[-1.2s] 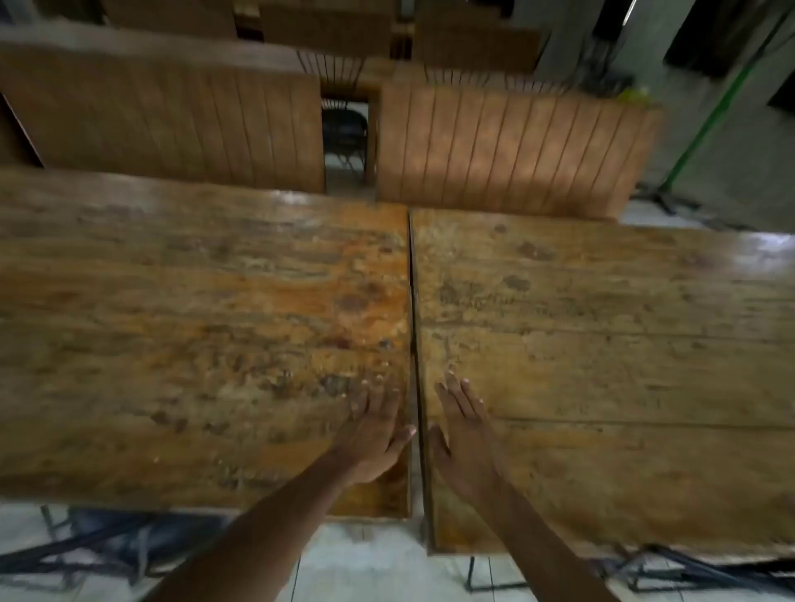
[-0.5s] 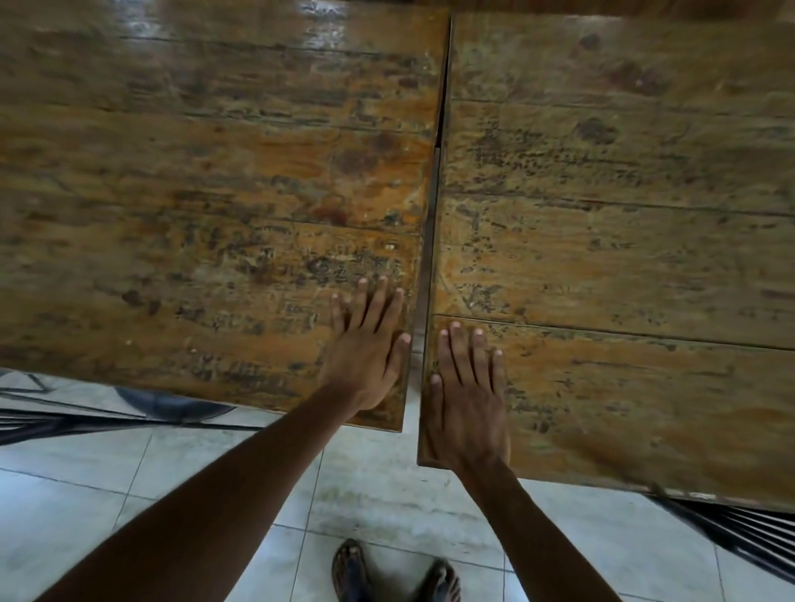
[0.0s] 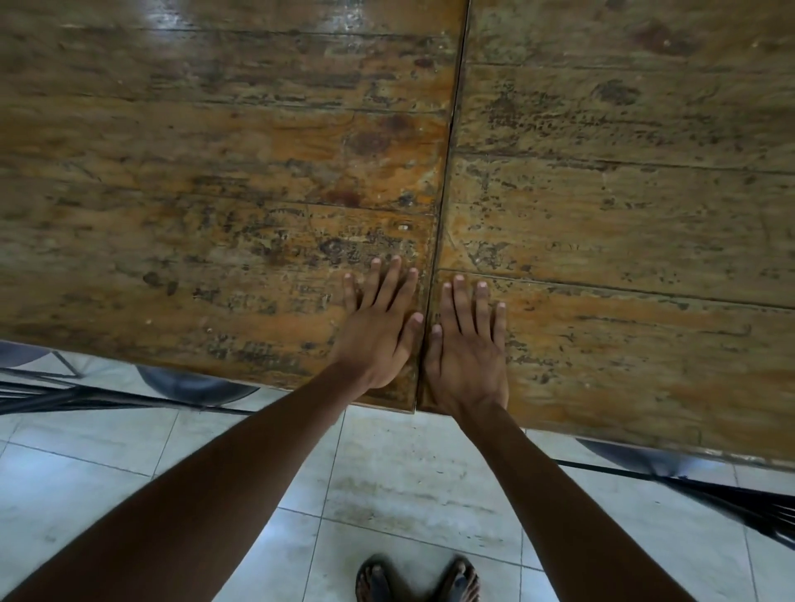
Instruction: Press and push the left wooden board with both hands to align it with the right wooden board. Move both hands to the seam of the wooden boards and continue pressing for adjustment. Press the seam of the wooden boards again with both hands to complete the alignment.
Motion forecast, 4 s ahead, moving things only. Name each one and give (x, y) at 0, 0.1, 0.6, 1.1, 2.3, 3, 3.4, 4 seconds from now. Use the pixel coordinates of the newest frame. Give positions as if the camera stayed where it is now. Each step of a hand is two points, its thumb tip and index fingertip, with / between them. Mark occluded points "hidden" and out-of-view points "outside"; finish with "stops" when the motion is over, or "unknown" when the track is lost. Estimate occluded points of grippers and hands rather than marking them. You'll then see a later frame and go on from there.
worn olive-brown wooden table: (634, 211) (646, 217) (684, 251) hidden hidden hidden hidden hidden
dark-stained orange wooden table: (205, 180) (193, 182) (38, 158) (38, 158) (38, 158) outside stops
left hand: (416, 313)/(409, 271) (416, 314)/(410, 271) (266, 333)/(254, 250) unknown
right hand: (439, 326)/(455, 285) (438, 327)/(451, 287) (278, 343)/(291, 268) outside outside outside outside outside

